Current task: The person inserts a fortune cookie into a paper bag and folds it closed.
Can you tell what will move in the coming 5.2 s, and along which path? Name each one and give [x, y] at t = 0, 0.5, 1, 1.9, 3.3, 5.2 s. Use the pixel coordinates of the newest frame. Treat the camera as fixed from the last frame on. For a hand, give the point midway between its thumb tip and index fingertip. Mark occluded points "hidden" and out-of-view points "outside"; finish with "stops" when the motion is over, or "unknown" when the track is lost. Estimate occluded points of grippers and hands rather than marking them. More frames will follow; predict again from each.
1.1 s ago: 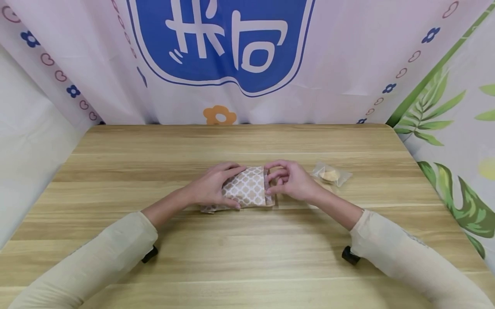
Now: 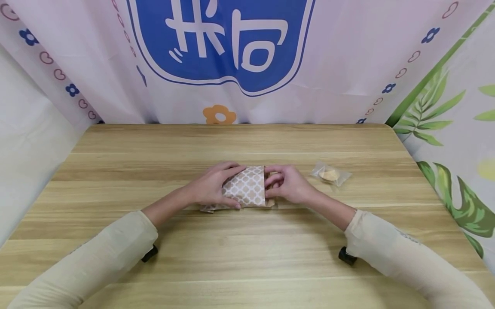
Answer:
right hand: [257, 183] [259, 185] [258, 184] [262, 184] [306, 163] [319, 176]

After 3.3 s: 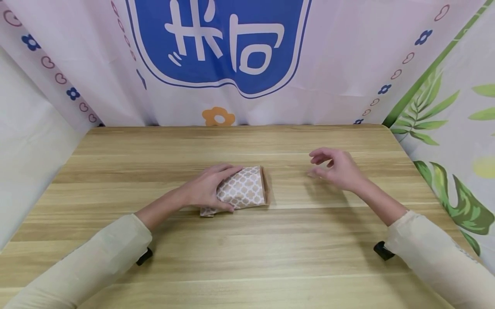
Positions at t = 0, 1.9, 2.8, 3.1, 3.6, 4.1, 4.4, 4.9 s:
wrapped fortune cookie: hidden [320, 179] [312, 178] [309, 179] [301, 178] [292, 180] [286, 180] [278, 182]
right hand: [304, 163] [317, 176] [308, 182] [308, 180] [300, 176] [291, 178] [287, 179] [278, 179]

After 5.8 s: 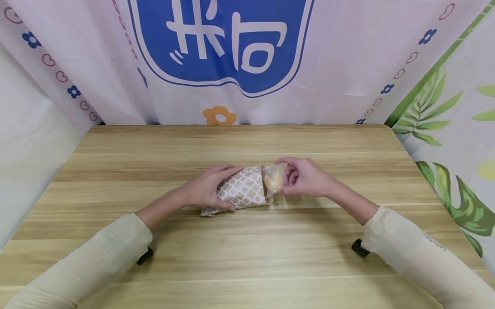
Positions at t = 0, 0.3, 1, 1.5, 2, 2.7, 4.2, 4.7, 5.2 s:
right hand: [271, 177] [272, 177] [271, 176] [268, 178] [260, 178] [261, 177] [254, 186] stops

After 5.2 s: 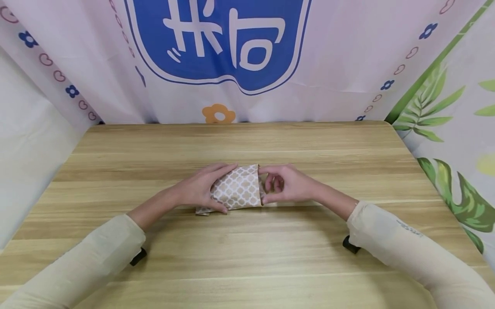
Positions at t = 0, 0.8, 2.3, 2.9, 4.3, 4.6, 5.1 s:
patterned paper bag: [234, 189] [234, 188] [232, 198] [242, 201] [254, 178] stops
left hand: [226, 188] [227, 187] [223, 183] [224, 177] [239, 169] [237, 166] [234, 160]
right hand: [253, 185] [251, 189] [270, 187] [261, 192] [264, 167] [267, 163] [268, 164]

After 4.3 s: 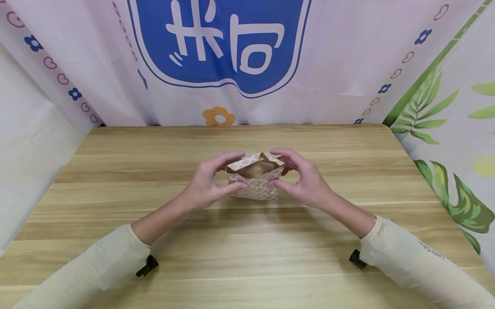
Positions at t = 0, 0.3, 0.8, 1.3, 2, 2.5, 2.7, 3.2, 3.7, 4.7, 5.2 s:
left hand: [239, 170] [238, 167] [234, 161] [230, 158] [229, 156] [238, 169] [239, 171] [242, 175] [244, 164] [247, 159] [247, 161]
right hand: [263, 168] [267, 164] [268, 165] [275, 155] [271, 162] [267, 168] [267, 168] [265, 171] [262, 158] [267, 156] [266, 165]

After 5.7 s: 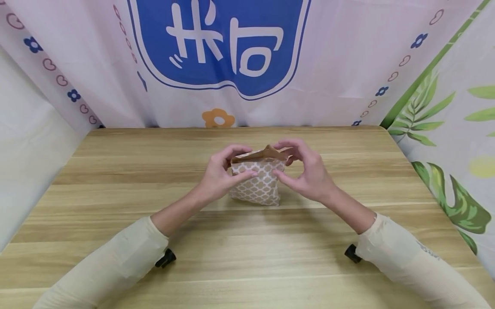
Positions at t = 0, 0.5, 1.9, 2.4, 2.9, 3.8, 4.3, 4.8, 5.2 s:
patterned paper bag: [256, 179] [256, 180] [258, 184] [256, 185] [259, 189] [254, 188] [256, 191] [258, 195] [258, 196]

